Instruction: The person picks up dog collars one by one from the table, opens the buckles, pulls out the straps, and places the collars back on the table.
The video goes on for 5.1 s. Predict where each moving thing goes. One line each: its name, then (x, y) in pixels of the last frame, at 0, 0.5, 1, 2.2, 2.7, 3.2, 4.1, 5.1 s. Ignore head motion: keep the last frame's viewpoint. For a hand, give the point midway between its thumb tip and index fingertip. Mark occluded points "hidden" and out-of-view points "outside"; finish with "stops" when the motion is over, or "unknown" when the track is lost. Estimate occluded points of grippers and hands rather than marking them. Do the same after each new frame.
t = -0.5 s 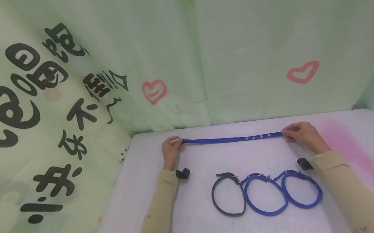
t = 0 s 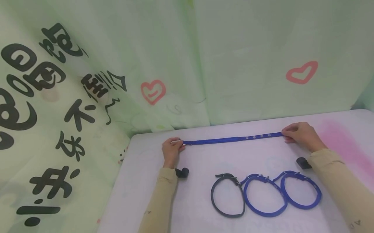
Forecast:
left hand: (187, 139) (186, 139) (183, 137) (201, 152) (209, 164) (219, 173) (221, 178) (218, 172)
right hand: (285, 133) (286, 131) (290, 126) (256, 150) (243, 163) (235, 174) (234, 176) (231, 170)

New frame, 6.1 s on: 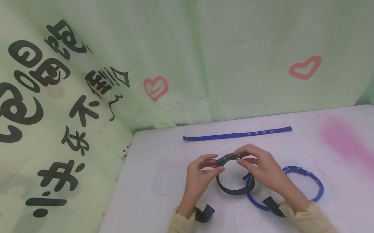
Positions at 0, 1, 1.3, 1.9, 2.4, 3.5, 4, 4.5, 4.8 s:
black dog collar: (235, 176) (238, 179) (239, 180) (240, 182) (243, 182) (239, 176) stops
left hand: (225, 160) (234, 165) (234, 165) (233, 167) (235, 172) (241, 165) stops

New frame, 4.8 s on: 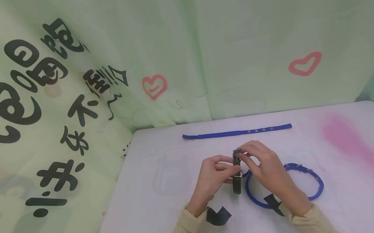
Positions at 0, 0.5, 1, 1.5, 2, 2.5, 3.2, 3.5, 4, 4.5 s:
left hand: (242, 164) (243, 164) (242, 162) (244, 163) (244, 165) (242, 162) (238, 161) (234, 159) (230, 157) (227, 157)

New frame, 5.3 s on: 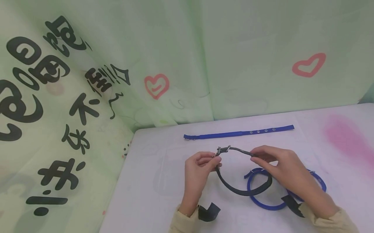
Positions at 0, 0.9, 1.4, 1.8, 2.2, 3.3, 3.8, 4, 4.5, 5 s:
black dog collar: (243, 172) (243, 171) (245, 181) (246, 185) (247, 194) (245, 198) (243, 197) (243, 196) (242, 192) (237, 185)
left hand: (223, 155) (221, 153) (217, 151) (217, 150) (218, 150) (219, 152) (217, 151) (215, 151) (208, 148) (201, 146)
right hand: (254, 157) (260, 157) (271, 150) (273, 147) (264, 150) (221, 171) (222, 174) (222, 173) stops

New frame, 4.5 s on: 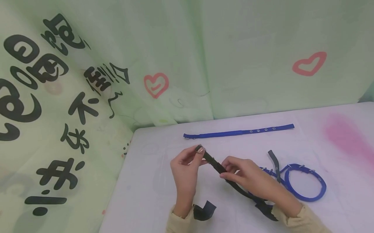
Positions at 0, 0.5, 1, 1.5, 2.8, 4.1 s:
black dog collar: (243, 192) (238, 184) (231, 174) (227, 170) (221, 165) (228, 158)
left hand: (208, 147) (201, 145) (192, 142) (181, 141) (163, 140) (160, 143)
right hand: (224, 172) (225, 171) (229, 170) (235, 171) (267, 173) (300, 163)

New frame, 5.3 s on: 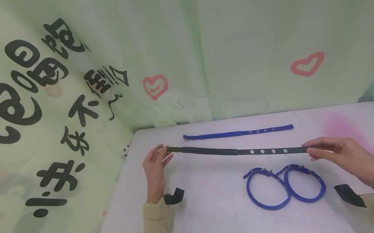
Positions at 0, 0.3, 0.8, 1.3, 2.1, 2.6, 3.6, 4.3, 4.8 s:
black dog collar: (235, 152) (237, 149) (236, 145) (236, 143) (238, 143) stops
left hand: (170, 145) (174, 143) (178, 141) (183, 141) (189, 142) (184, 144) (199, 148) (226, 157) (245, 168)
right hand: (308, 148) (304, 142) (300, 135) (295, 134) (295, 135) (298, 132) (287, 144) (277, 160) (271, 168)

